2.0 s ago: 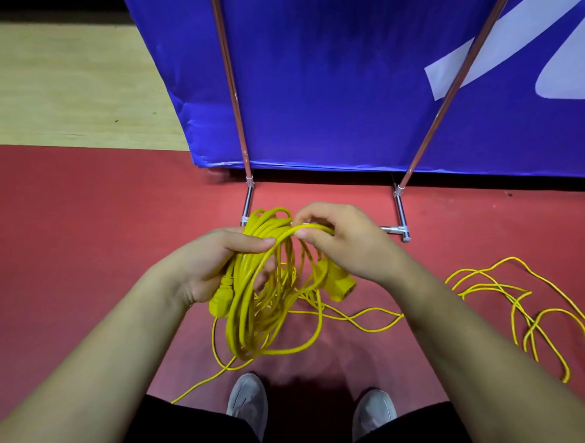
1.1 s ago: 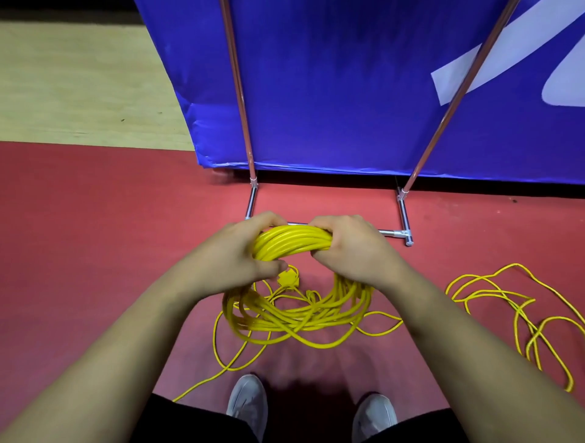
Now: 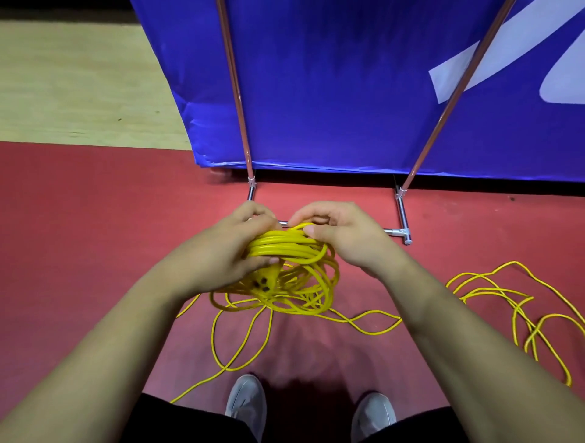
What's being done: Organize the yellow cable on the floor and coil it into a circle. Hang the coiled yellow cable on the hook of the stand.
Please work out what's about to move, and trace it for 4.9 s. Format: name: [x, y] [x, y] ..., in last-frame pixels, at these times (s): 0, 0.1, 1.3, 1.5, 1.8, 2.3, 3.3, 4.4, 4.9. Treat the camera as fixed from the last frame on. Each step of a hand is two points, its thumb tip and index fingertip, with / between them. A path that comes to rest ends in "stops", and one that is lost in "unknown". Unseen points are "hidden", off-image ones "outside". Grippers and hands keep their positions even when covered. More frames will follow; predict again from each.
yellow extension cable: [283, 269] [288, 266] [227, 247] [205, 221] [167, 155] outside outside outside outside
left hand: [280, 259]/[288, 233] [283, 258]/[285, 237] [224, 194]/[243, 167] [213, 157]/[232, 141] [192, 71]/[210, 61] outside outside outside outside
right hand: [305, 230]/[288, 223] [304, 226]/[291, 220] [311, 171]/[308, 150] [308, 73]/[316, 75] [220, 53]/[229, 66] outside outside outside outside

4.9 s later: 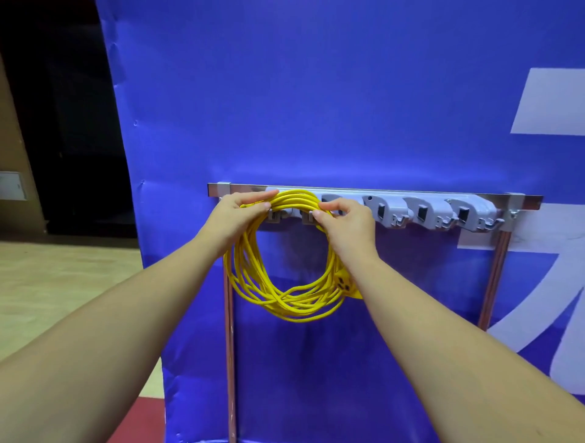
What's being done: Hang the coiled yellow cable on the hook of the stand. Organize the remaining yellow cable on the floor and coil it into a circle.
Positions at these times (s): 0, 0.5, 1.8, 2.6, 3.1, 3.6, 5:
yellow extension cable: [288, 258] [288, 259] hidden hidden hidden [297, 407] [297, 407]
left hand: [270, 205]/[277, 191] [267, 211]/[273, 193] outside outside outside outside outside
right hand: [312, 207]/[315, 205] [320, 216]/[318, 215] outside outside outside outside outside

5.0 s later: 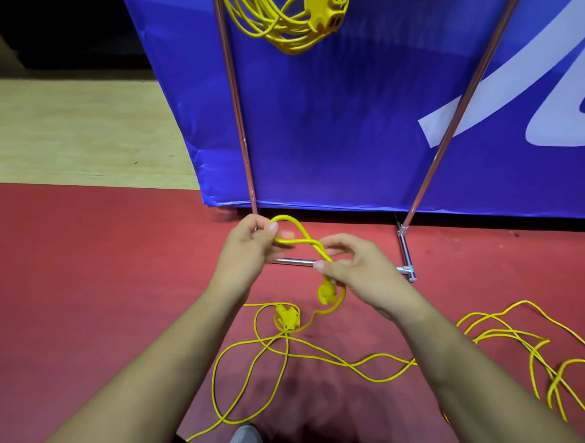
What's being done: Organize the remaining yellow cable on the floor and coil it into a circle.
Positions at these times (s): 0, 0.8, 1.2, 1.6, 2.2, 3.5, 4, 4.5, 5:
yellow extension cable: [315, 260] [308, 273] [309, 276] [299, 263] [315, 262] [297, 230] [283, 285] [291, 275] [290, 267]
left hand: [277, 221]/[277, 229] [308, 253]/[300, 253] [317, 256]/[306, 262] [289, 227]/[296, 228] [290, 235]/[272, 256] [208, 207]/[216, 218] [289, 261]/[291, 279] [285, 246]/[284, 268] [276, 243]/[275, 264]
right hand: [316, 263]/[318, 245] [327, 254]/[320, 246] [334, 238]/[346, 225] [315, 254]/[309, 255] [300, 270]/[302, 268] [365, 262]/[367, 267] [299, 284]/[294, 289] [308, 254]/[301, 274] [320, 272]/[325, 274]

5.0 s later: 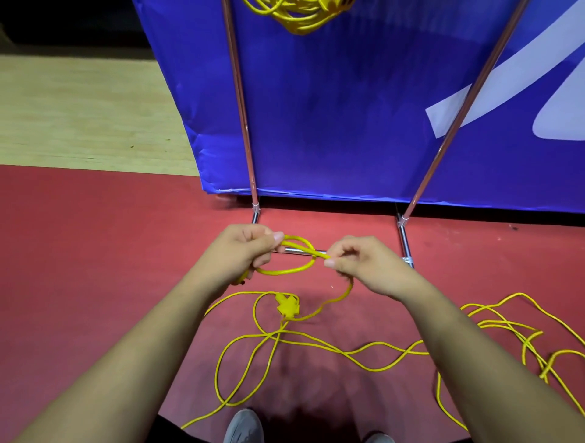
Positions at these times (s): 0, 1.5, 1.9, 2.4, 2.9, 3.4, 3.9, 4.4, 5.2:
yellow extension cable: [297, 258] [299, 281] [270, 270] [296, 267] [291, 280] [280, 276] [272, 261] [267, 262] [264, 280]
left hand: [282, 233]/[281, 254] [281, 236]/[284, 256] [245, 233]/[256, 252] [290, 257]/[298, 273] [263, 231]/[267, 248] [276, 252]/[282, 273] [226, 201]/[227, 222] [243, 220]/[242, 243] [273, 258]/[273, 278]
right hand: [325, 263]/[330, 265] [306, 259]/[323, 267] [331, 256]/[325, 262] [296, 272]/[308, 281] [323, 261]/[323, 256] [302, 269]/[298, 276] [346, 267]/[360, 268] [329, 295]/[329, 300] [306, 266]/[303, 272]

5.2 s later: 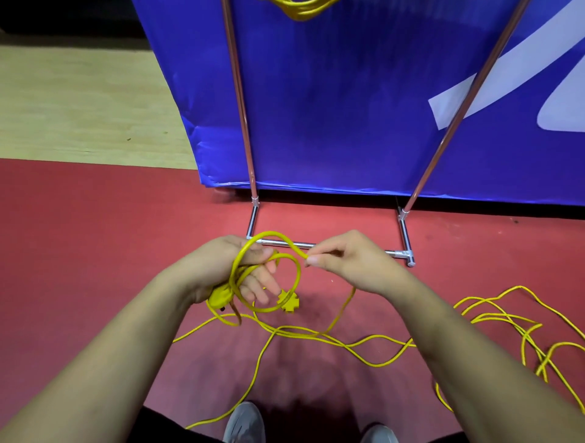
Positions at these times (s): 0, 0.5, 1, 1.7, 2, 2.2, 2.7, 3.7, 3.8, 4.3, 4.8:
yellow extension cable: [265, 274] [263, 288] [259, 271] [274, 280] [268, 274] [282, 301] [288, 279] [287, 277] [285, 280] [264, 281] [279, 289]
left hand: [274, 252]/[274, 272] [289, 261]/[289, 281] [245, 236]/[246, 253] [257, 232]/[258, 250] [280, 255]/[275, 274] [281, 246]/[275, 265] [261, 223]/[251, 234] [244, 231]/[238, 248] [241, 224]/[235, 242] [247, 239]/[249, 256] [272, 236]/[267, 252]
right hand: [308, 260]/[305, 266] [286, 270]/[287, 272] [331, 252]/[321, 254] [316, 254]/[314, 259] [283, 265]/[289, 256] [288, 272]/[284, 261] [338, 247]/[339, 249] [331, 256]/[336, 256] [335, 256]/[327, 254] [370, 236]/[359, 235] [293, 268]/[290, 257]

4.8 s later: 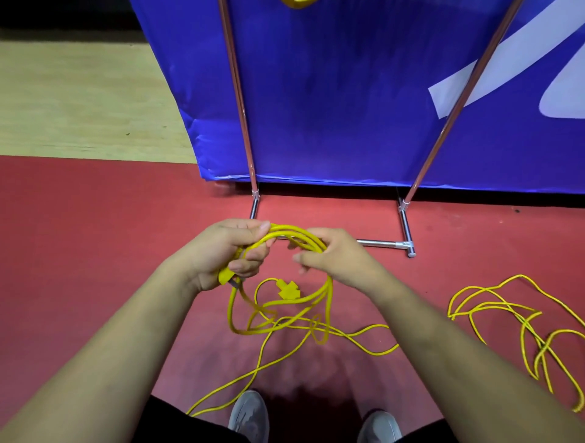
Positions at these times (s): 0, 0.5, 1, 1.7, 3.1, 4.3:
yellow extension cable: [279, 279] [269, 255] [225, 242] [248, 254] [280, 267] [270, 244]
left hand: [271, 226]/[266, 243] [232, 189]/[243, 215] [236, 203]/[245, 211] [258, 235]/[265, 245] [270, 234]/[265, 243] [231, 199]/[230, 213]
right hand: [293, 258]/[289, 247] [323, 252]/[325, 260] [326, 258]/[333, 261] [329, 241]/[325, 243] [309, 257]/[321, 254] [343, 246]/[349, 250]

